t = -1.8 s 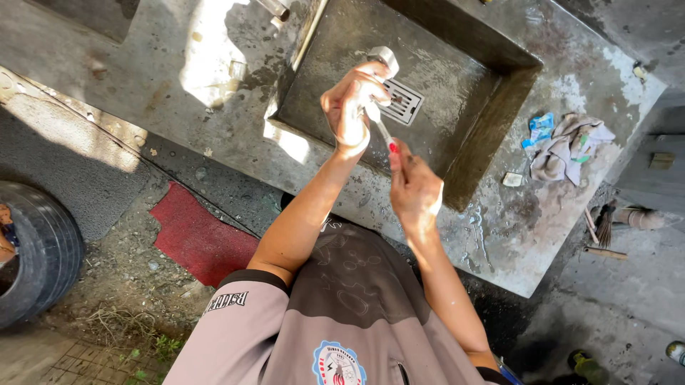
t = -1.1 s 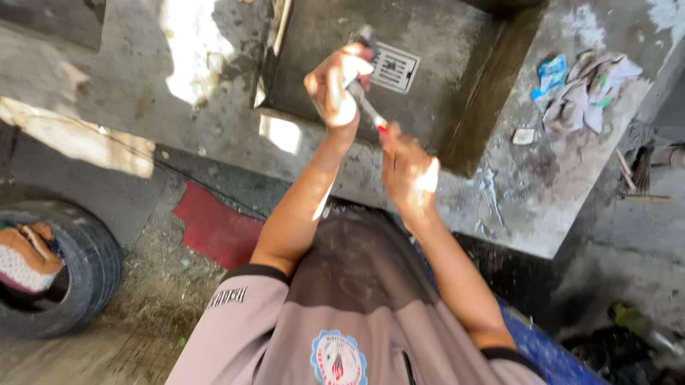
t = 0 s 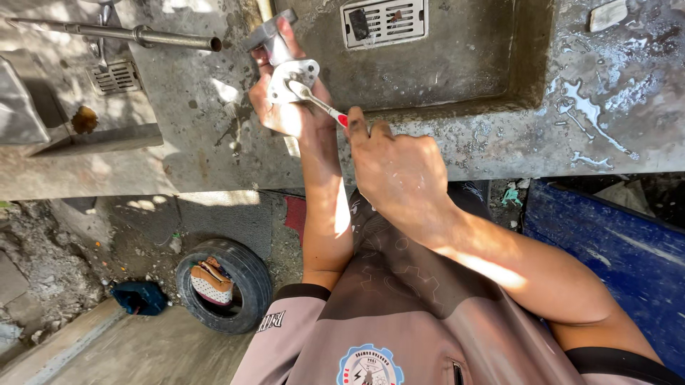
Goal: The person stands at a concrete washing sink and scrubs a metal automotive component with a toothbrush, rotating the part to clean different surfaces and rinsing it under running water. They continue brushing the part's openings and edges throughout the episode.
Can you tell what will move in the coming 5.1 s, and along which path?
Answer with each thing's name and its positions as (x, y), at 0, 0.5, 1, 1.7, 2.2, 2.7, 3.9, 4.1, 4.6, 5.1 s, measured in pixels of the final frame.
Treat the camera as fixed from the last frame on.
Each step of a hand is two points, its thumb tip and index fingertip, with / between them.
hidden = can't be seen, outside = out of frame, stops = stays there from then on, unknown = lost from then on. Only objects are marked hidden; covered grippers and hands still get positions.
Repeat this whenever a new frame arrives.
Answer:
flanged metal intake pipe: (283, 59) (323, 36) (311, 28) (296, 30) (292, 35) (300, 42) (292, 49) (289, 50) (302, 53) (299, 57)
white and red toothbrush: (330, 110) (350, 82) (351, 71) (342, 68) (346, 70) (352, 80) (343, 83) (346, 88) (348, 83) (347, 91)
left hand: (261, 77)/(263, 45) (296, 55)/(285, 15) (312, 15)/outside (296, 19)/(299, 19) (297, 24)/(304, 30) (308, 27)/(324, 37) (299, 42)/(308, 45) (297, 45)/(306, 48) (302, 39)/(315, 46) (304, 48)/(320, 52)
right hand: (368, 153)/(359, 109) (375, 125)/(373, 78) (367, 107)/(367, 86) (370, 106)/(363, 72) (373, 104)/(368, 73) (379, 109)/(372, 85) (370, 121)/(364, 83) (371, 129)/(366, 83) (376, 129)/(370, 87) (375, 129)/(369, 91)

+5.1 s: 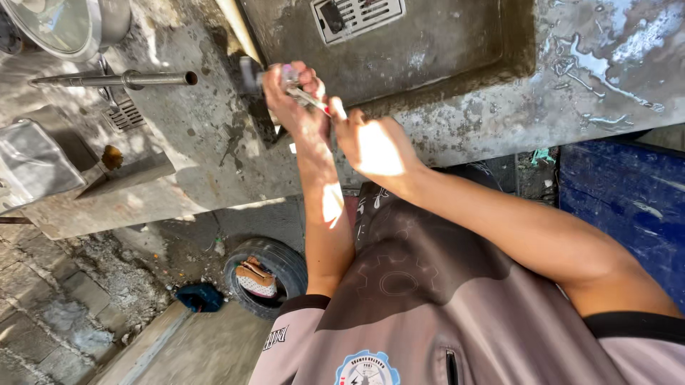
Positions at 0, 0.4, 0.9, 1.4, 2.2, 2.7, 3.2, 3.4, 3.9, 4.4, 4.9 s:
white and red toothbrush: (318, 104) (307, 105) (305, 104) (311, 103) (305, 99) (306, 97) (305, 111) (317, 96) (319, 99) (309, 111) (314, 103)
left hand: (272, 66)/(289, 67) (257, 70)/(270, 75) (254, 66)/(273, 63) (258, 56)/(279, 63) (238, 66)/(259, 59) (245, 67)/(264, 66) (243, 75)/(263, 81) (245, 66)/(267, 66) (239, 72)/(261, 84) (246, 69)/(266, 80) (263, 73)/(279, 78)
right hand: (352, 134)/(339, 98) (336, 140)/(333, 119) (336, 136)/(328, 103) (336, 132)/(333, 109) (327, 141)/(332, 122) (331, 135)/(330, 111) (332, 133)/(332, 127) (342, 130)/(331, 107) (353, 120)/(340, 89) (336, 128)/(331, 124) (330, 130)/(331, 129)

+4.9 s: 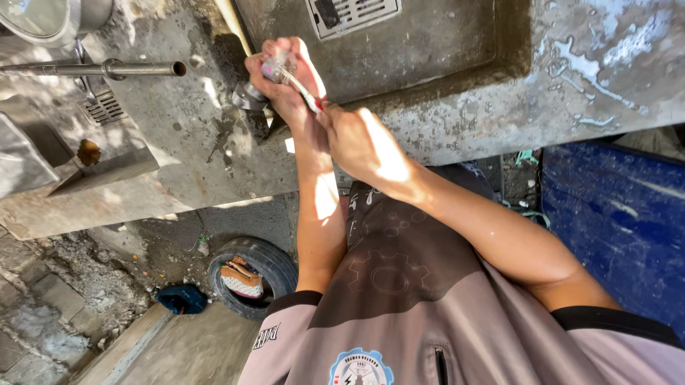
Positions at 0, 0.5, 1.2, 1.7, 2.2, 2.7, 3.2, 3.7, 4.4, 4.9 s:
flanged metal intake pipe: (265, 78) (258, 83) (252, 79) (239, 87) (252, 88) (247, 90) (260, 73) (252, 51) (267, 40) (257, 49)
white and red toothbrush: (308, 96) (306, 107) (303, 95) (296, 109) (302, 117) (299, 116) (305, 96) (308, 87) (306, 78) (300, 81)
left hand: (256, 64)/(271, 70) (248, 63)/(265, 69) (232, 63)/(250, 71) (223, 73)/(245, 77) (244, 71)/(257, 78) (246, 90)/(265, 82) (243, 59)/(263, 57) (251, 64)/(255, 31) (254, 53)/(270, 27) (252, 56)/(269, 40)
right hand: (325, 124)/(325, 123) (324, 122)/(325, 111) (326, 122)/(324, 95) (322, 128)/(318, 101) (316, 130)/(320, 134) (312, 128)/(316, 132) (332, 118)/(330, 95) (326, 109)/(328, 100) (343, 118)/(329, 79) (344, 102)/(329, 69)

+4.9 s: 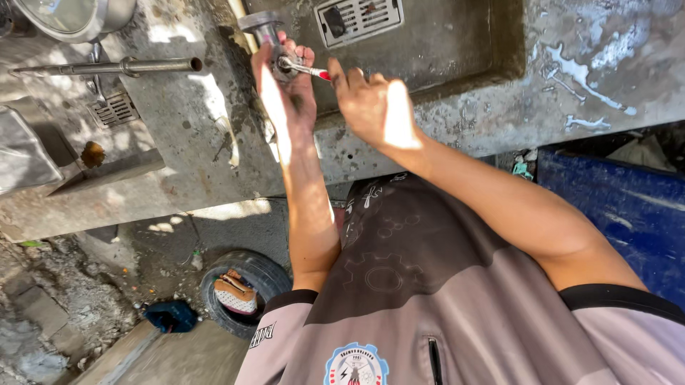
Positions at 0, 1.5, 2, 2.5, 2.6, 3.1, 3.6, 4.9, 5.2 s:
flanged metal intake pipe: (271, 44) (301, 60) (306, 62) (302, 57) (304, 58) (300, 54) (300, 48) (289, 60) (290, 64)
white and red toothbrush: (312, 71) (341, 64) (350, 67) (353, 71) (353, 75) (357, 89) (344, 86) (331, 89) (322, 87)
left hand: (266, 50)/(282, 37) (278, 49)/(313, 45) (281, 51)/(317, 54) (280, 51)/(311, 43) (280, 52)/(311, 46) (287, 56)/(313, 56) (309, 56)/(322, 48) (297, 64)/(304, 63) (297, 73)/(306, 64)
right hand: (354, 93)/(340, 59) (384, 72)/(369, 52) (389, 76)/(376, 57) (386, 81)/(380, 63) (384, 88)/(380, 68) (377, 96)/(382, 82) (369, 107)/(372, 110) (355, 110)/(360, 93) (357, 123)/(354, 105)

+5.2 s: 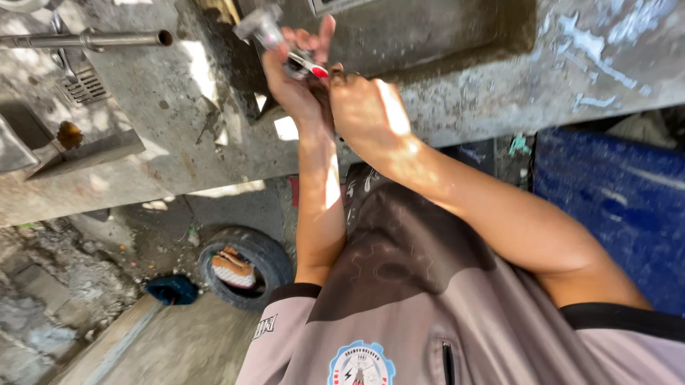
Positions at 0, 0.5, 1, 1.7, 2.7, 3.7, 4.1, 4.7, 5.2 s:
flanged metal intake pipe: (273, 41) (259, 46) (267, 43) (248, 7) outside outside outside outside outside
white and red toothbrush: (309, 66) (312, 83) (327, 82) (308, 53) outside outside outside outside outside
left hand: (281, 50)/(290, 40) (270, 47)/(283, 43) (277, 50)/(299, 52) (283, 6)/(297, 8) outside outside outside outside outside
right hand: (348, 106)/(345, 86) (341, 107)/(341, 80) (349, 98)/(353, 75) (331, 64)/(340, 49) (346, 4)/(363, 5) (365, 2)/(367, 5) (351, 0)/outside (360, 4)/(359, 5) (352, 9)/(354, 11)

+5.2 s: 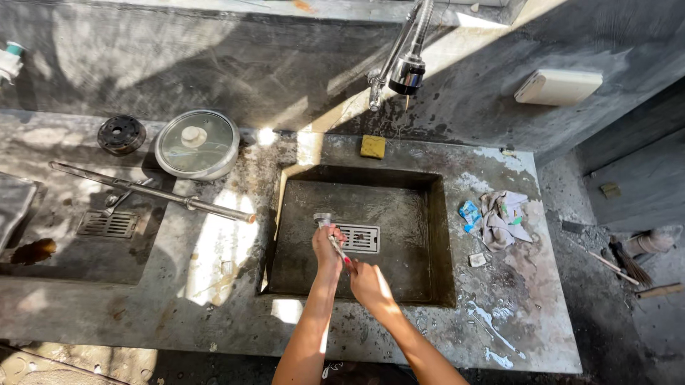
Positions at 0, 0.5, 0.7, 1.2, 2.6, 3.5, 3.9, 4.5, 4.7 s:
flanged metal intake pipe: (326, 227) (322, 227) (316, 227) (326, 218) (318, 219) (298, 214) (332, 211) (334, 219) (336, 222)
white and red toothbrush: (341, 252) (340, 257) (336, 259) (341, 246) (336, 242) (367, 251) (397, 282) (404, 276) (376, 270)
left hand: (335, 221)/(340, 225) (326, 227)/(330, 222) (321, 224)/(327, 219) (329, 215)/(335, 210) (319, 214)/(324, 215) (293, 212)/(301, 203) (322, 216)/(340, 204) (330, 228)/(351, 204) (337, 231)/(350, 206)
right hand: (350, 262)/(349, 264) (351, 273)/(350, 272) (346, 264)/(349, 268) (351, 253)/(353, 251) (346, 259)/(347, 261) (384, 268)/(381, 268) (407, 297)/(401, 296) (414, 297)/(409, 291) (396, 291)/(392, 279)

